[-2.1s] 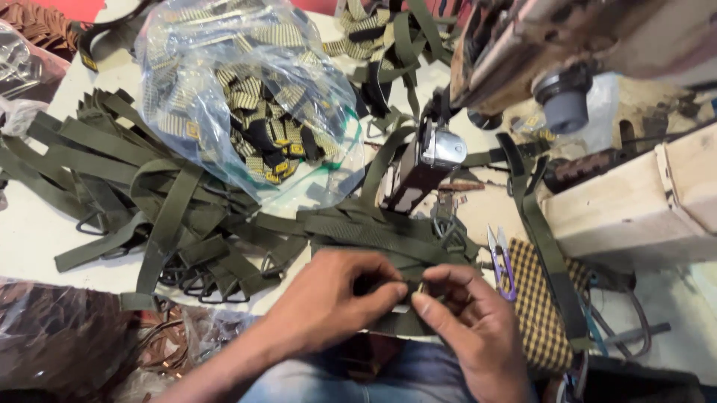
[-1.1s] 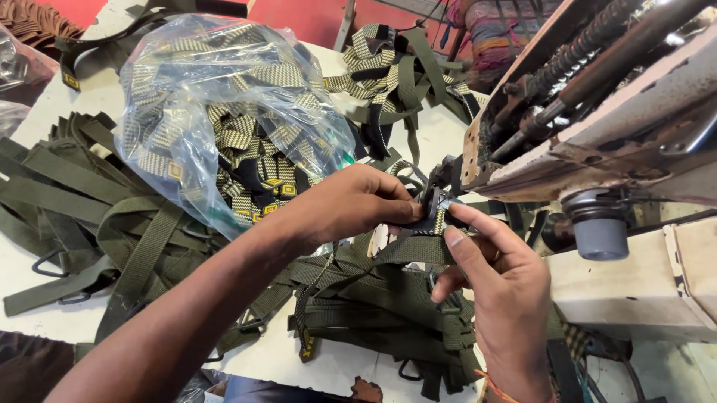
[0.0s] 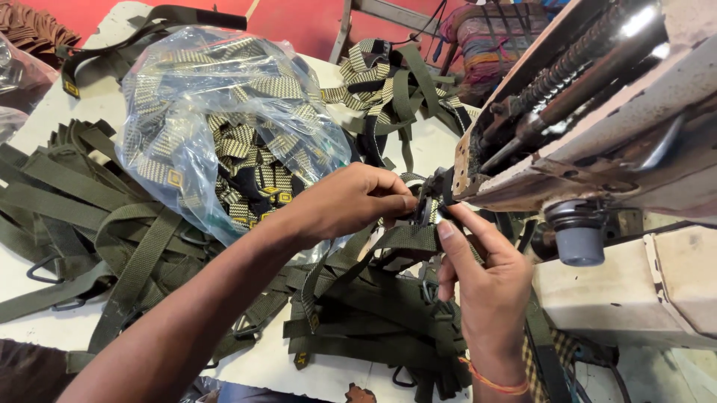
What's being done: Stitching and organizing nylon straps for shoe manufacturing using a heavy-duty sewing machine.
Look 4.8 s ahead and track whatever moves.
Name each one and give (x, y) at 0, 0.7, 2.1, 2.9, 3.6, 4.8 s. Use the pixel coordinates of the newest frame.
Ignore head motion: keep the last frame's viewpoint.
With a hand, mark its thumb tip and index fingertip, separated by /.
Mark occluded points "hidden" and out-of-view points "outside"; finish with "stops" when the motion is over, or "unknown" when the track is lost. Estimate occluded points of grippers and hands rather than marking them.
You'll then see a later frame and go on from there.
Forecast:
purple thread snips: hidden (501, 352) (461, 363) (373, 281) (514, 341) hidden
joined olive and striped strap: (423, 224) (424, 264) (416, 285) (416, 285) (416, 285) (437, 251)
joined olive and striped strap: (392, 200) (392, 200) (373, 230) (368, 188) (375, 28) (402, 98)
left hand: (411, 202)/(402, 223) (414, 267)/(415, 223) (407, 209)/(429, 199) (350, 194)/(340, 175) (396, 137)/(389, 124) (411, 249)/(403, 218)
right hand: (445, 232)/(447, 209) (500, 310)/(513, 261) (475, 385)/(435, 378) (395, 274)/(360, 291) (502, 372)/(484, 366) (465, 276)/(447, 245)

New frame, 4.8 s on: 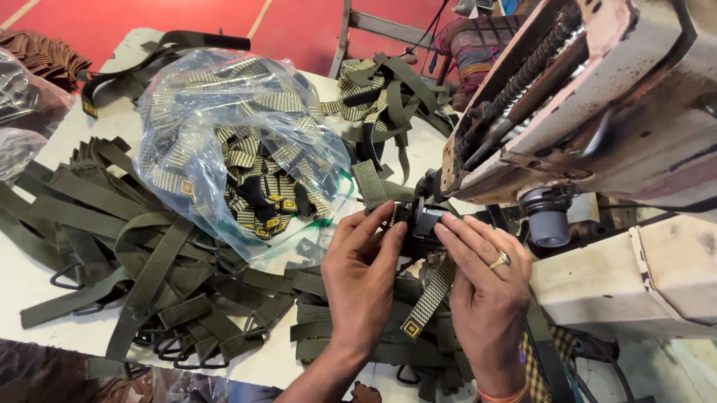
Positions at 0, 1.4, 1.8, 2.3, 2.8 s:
joined olive and striped strap: (423, 227) (414, 227) (410, 218) (405, 210) (419, 235)
left hand: (403, 233)/(396, 204) (398, 264)/(403, 233) (399, 248)/(400, 216) (385, 185)/(380, 157) (412, 222)/(417, 196)
right hand: (454, 255)/(436, 227) (437, 189)/(423, 170) (424, 172)/(425, 152) (420, 173)/(423, 152) (460, 178)/(471, 168)

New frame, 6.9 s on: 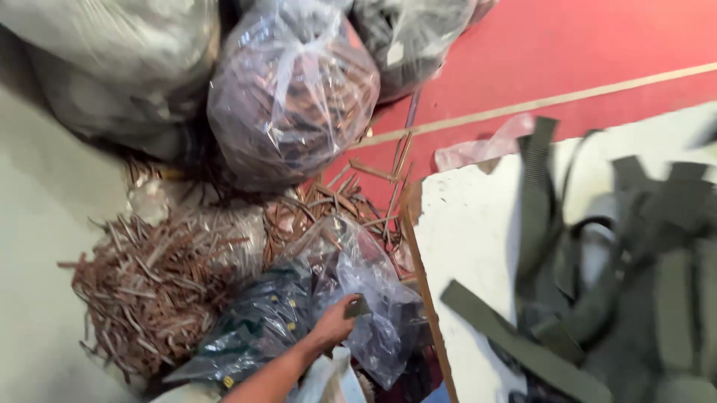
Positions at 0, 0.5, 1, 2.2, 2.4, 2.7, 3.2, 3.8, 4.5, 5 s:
olive strap with triangular ring: (356, 307) (396, 335) outside (374, 282) stops
striped black and yellow strap: hidden hidden hidden hidden hidden hidden (307, 175) (316, 190) (342, 283) (338, 294)
left hand: (349, 322)/(356, 298) (366, 344)/(373, 329) (363, 397)/(392, 371) (305, 239)/(326, 216) (301, 187)/(305, 180) (296, 171)/(310, 156) (289, 162)/(308, 153) (305, 158)/(314, 153) (297, 144)/(299, 142) (301, 322)/(321, 300)

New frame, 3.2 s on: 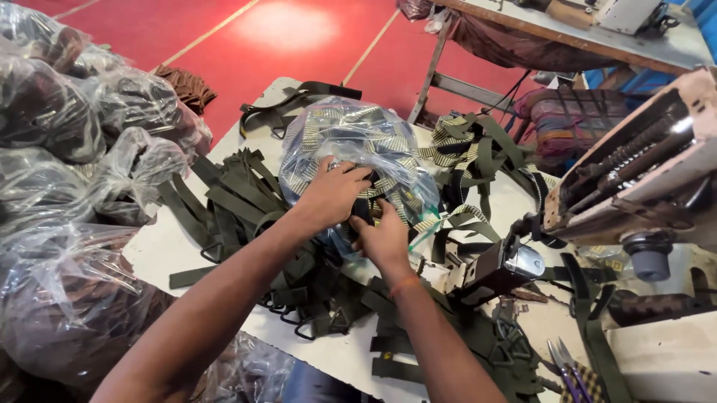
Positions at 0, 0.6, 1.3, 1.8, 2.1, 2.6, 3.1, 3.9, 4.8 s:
olive strap with triangular ring: (466, 323) (466, 323) (466, 323) (466, 323) (466, 323) (466, 323) (476, 390) outside outside
striped black and yellow strap: (364, 208) (388, 227) (401, 317) (393, 328) (421, 390) (403, 369) (456, 362) outside outside
left hand: (347, 195)/(365, 187) (366, 193)/(373, 188) (366, 181)/(365, 178) (374, 359)/(390, 336) outside/(408, 380) (397, 377)/(400, 372) (459, 366)/(456, 356) (468, 399)/(467, 386) outside/(472, 388)
right hand: (353, 220)/(377, 204) (397, 264)/(386, 260) (416, 391)/(412, 369) outside outside/(429, 386) (488, 358)/(514, 339) outside/(489, 385) outside/(460, 395) outside/(465, 399)

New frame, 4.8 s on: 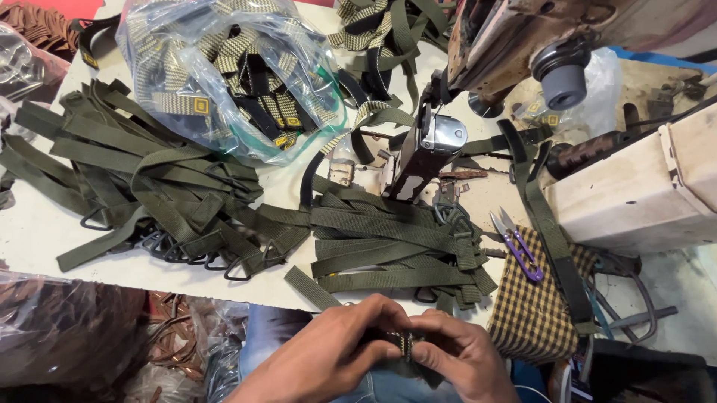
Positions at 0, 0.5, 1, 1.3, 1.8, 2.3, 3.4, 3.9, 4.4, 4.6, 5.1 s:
purple thread snips: (518, 246) (518, 246) (518, 246) (518, 246) (518, 246) (518, 246) hidden hidden hidden hidden (492, 236)
olive strap with triangular ring: (403, 356) (409, 355) (410, 362) (412, 365) (412, 357) (409, 351) (385, 149) (389, 145) (396, 153) (395, 157) (421, 135)
striped black and yellow strap: (401, 343) (405, 342) (405, 349) (410, 350) (405, 337) (407, 330) (403, 126) (401, 115) (401, 110) (402, 110) (386, 171)
left hand: (392, 351)/(395, 327) (391, 347)/(401, 332) (386, 353)/(397, 339) (394, 351)/(392, 352) (395, 346)/(407, 329) (392, 335)/(396, 326) (393, 136)/(400, 137) (390, 132)/(395, 133) (388, 122)/(395, 123) (388, 120)/(395, 122) (390, 170)/(402, 143)
right hand: (415, 354)/(403, 330) (416, 350)/(405, 331) (412, 358)/(402, 338) (416, 357)/(407, 344) (415, 357)/(410, 335) (412, 348)/(403, 330) (429, 155)/(426, 136) (426, 144)/(422, 128) (428, 134)/(426, 122) (429, 133)/(426, 118) (510, 226)/(514, 213)

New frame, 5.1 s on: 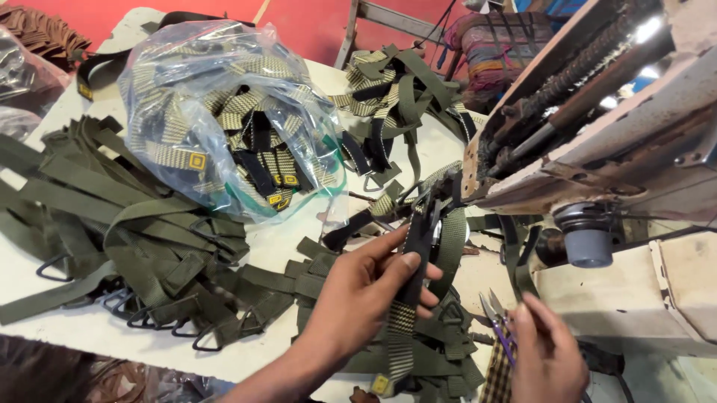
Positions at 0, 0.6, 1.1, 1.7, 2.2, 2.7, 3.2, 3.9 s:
purple thread snips: (501, 330) (503, 317) (415, 377) (385, 269) (386, 308) (514, 343) stops
joined olive and striped strap: (383, 206) (383, 206) (385, 200) (376, 203) (351, 146) (391, 102) stops
olive strap with triangular ring: (450, 237) (450, 248) (457, 263) (457, 263) (457, 263) (458, 251) (409, 199) (412, 197)
striped black and yellow strap: (410, 274) (407, 295) (415, 312) (415, 312) (415, 312) (420, 288) (480, 246) (481, 235)
left hand: (409, 259)/(421, 227) (407, 250)/(414, 223) (373, 219)/(371, 207) (359, 228)/(360, 211) (334, 185)/(321, 186) (431, 197)/(450, 182) (426, 247)/(422, 218) (412, 207)/(403, 159)
right hand: (519, 320)/(523, 304) (513, 342)/(515, 337) (426, 367)/(400, 369) (401, 267)/(366, 274) (407, 309)/(368, 314) (512, 351)/(511, 355) (504, 348)/(508, 349) (504, 348)/(502, 352)

